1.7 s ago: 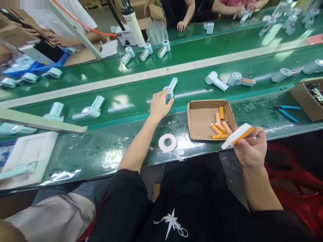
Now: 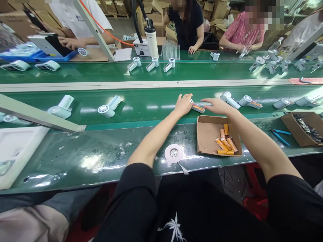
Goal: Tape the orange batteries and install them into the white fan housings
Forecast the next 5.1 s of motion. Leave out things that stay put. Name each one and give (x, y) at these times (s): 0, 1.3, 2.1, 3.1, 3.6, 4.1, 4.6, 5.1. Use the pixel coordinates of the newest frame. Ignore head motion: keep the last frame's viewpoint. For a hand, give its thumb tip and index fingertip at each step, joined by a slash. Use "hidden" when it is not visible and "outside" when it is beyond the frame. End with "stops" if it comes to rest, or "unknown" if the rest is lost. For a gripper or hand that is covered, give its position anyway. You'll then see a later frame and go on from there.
white tape roll: (174, 153) (192, 154) (201, 167) (198, 163) (204, 171) (200, 166) (211, 175) (198, 175)
white fan housing: (195, 106) (228, 117) stops
orange battery: hidden (217, 143) (220, 154) (215, 155) (227, 170) (223, 162) (236, 153) (220, 162)
left hand: (192, 105)/(193, 100) (188, 163)/(193, 158) (193, 172)/(206, 173) (193, 166)/(201, 169) (197, 171)/(205, 175) (194, 169)/(205, 173) (215, 185)/(215, 174) (200, 183)/(207, 179)
right hand: (201, 107)/(201, 105) (213, 142)/(215, 141) (219, 162)/(224, 156) (228, 167)/(227, 165) (234, 196)/(231, 197) (236, 191)/(220, 162) (232, 162)/(233, 145) (213, 169)/(219, 153)

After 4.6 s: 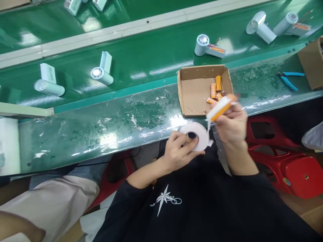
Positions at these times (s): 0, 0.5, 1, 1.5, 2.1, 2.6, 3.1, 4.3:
white tape roll: (194, 136) (184, 138) (154, 124) stops
white fan housing: (102, 69) (102, 69) (102, 69) (102, 69) (102, 69) (102, 69) (102, 69) (144, 59)
orange battery: (222, 108) (203, 120) (200, 127) (187, 138) (187, 135) (187, 146) (192, 147) (154, 56)
left hand: (198, 145)/(196, 135) (186, 145)/(191, 141) (166, 138)/(163, 126) (187, 140)/(187, 137) (188, 137)/(186, 135) (184, 141)/(187, 144) (145, 63)/(137, 56) (160, 54)/(162, 56)
right hand: (215, 120)/(221, 100) (194, 131)/(204, 112) (200, 137)/(201, 117) (185, 150)/(182, 131) (185, 145)/(182, 131) (187, 151)/(183, 149) (191, 156)/(187, 139) (172, 64)/(164, 58)

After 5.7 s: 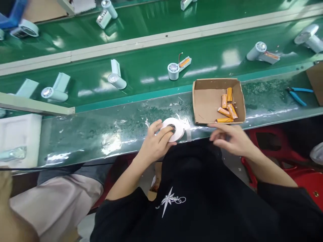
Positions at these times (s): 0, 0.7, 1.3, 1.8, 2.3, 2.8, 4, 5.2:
white tape roll: (172, 129) (179, 127) (196, 138) (196, 135) (197, 129) (174, 133) stops
orange battery: (224, 112) (223, 108) (228, 122) (214, 133) (231, 125) (215, 136) (196, 146) (198, 144)
left hand: (172, 139)/(173, 135) (180, 137)/(183, 134) (189, 144)/(199, 143) (189, 142)/(199, 140) (195, 140)/(201, 133) (178, 143)/(179, 134) (192, 140)/(192, 143) (191, 140)/(188, 144)
right hand: (210, 141)/(205, 132) (219, 110)/(221, 109) (231, 126)/(234, 121) (214, 142)/(216, 134) (208, 130)/(220, 111) (216, 140)/(217, 122) (196, 154)/(191, 145) (197, 151)/(191, 139)

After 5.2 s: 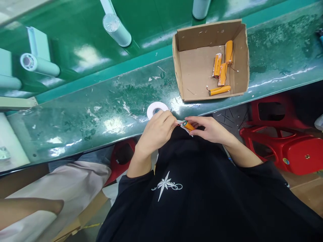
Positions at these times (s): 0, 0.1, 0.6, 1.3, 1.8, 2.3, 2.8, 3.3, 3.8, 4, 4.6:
white fan housing: (116, 26) (116, 26) (116, 26) (159, 12) (161, 23) (163, 18) (158, 9) (164, 6) (175, 10) (174, 4) outside
orange battery: (188, 125) (188, 125) (200, 133) (220, 45) outside outside (171, 9) (173, 5) (184, 15) (184, 6) outside
left hand: (178, 121)/(176, 125) (180, 122)/(176, 126) (148, 2)/(130, 6) (154, 34)/(160, 35) (162, 23)/(165, 27) (166, 20)/(171, 23) (166, 8)/(170, 14) (170, 9)/(175, 13) (176, 6)/(181, 7) (177, 1)/(182, 3) (155, 127)/(159, 119)
right hand: (189, 131)/(181, 119) (188, 132)/(180, 122) (205, 143)/(194, 121) (217, 97)/(215, 75) (172, 3)/outside (178, 28)/(174, 19) (181, 29)/(177, 23) (182, 19)/(184, 23) (186, 28)/(186, 27) (186, 18)/(186, 21) (253, 98)/(245, 102)

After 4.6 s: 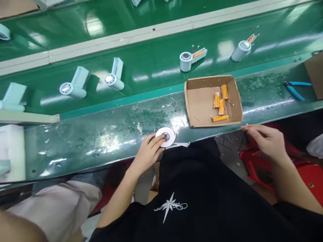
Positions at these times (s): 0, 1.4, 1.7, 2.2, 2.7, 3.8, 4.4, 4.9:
white tape roll: (166, 136) (189, 137) (192, 132) (191, 133) (195, 128) (159, 123) stops
white fan housing: (115, 76) (115, 76) (115, 76) (115, 76) (115, 76) (155, 68) (165, 73) (171, 70)
orange battery: (221, 118) (209, 133) (209, 127) (206, 131) (224, 114) (262, 120) (169, 59) (177, 53)
left hand: (162, 148)/(167, 141) (180, 144)/(191, 143) (186, 142)/(197, 137) (183, 138)/(191, 137) (196, 141)/(199, 130) (156, 77)/(156, 74) (159, 63)/(162, 67) (164, 61)/(166, 63)
right hand: (246, 128)/(240, 130) (204, 127)/(200, 127) (207, 118)/(204, 116) (203, 130)/(201, 121) (213, 117)/(219, 98) (251, 125)/(275, 111) (165, 64)/(163, 54) (173, 59)/(172, 50)

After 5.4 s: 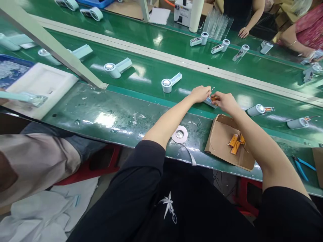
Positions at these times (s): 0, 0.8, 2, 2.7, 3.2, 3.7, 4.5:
white tape roll: (180, 134) (182, 136) (191, 145) (207, 164) (212, 166) (186, 146) (179, 141)
white fan housing: (171, 83) (171, 83) (171, 83) (171, 83) (171, 83) (171, 83) (205, 102)
orange battery: (220, 98) (220, 105) stops
orange battery: (235, 147) (235, 147) (237, 148) (223, 169) (236, 164) outside (248, 133)
left hand: (210, 92)/(209, 94) (187, 137)/(191, 129) (183, 151)/(191, 149) (193, 163)/(203, 168) (201, 169)/(211, 167) (178, 156)/(184, 148) (199, 104)/(198, 103)

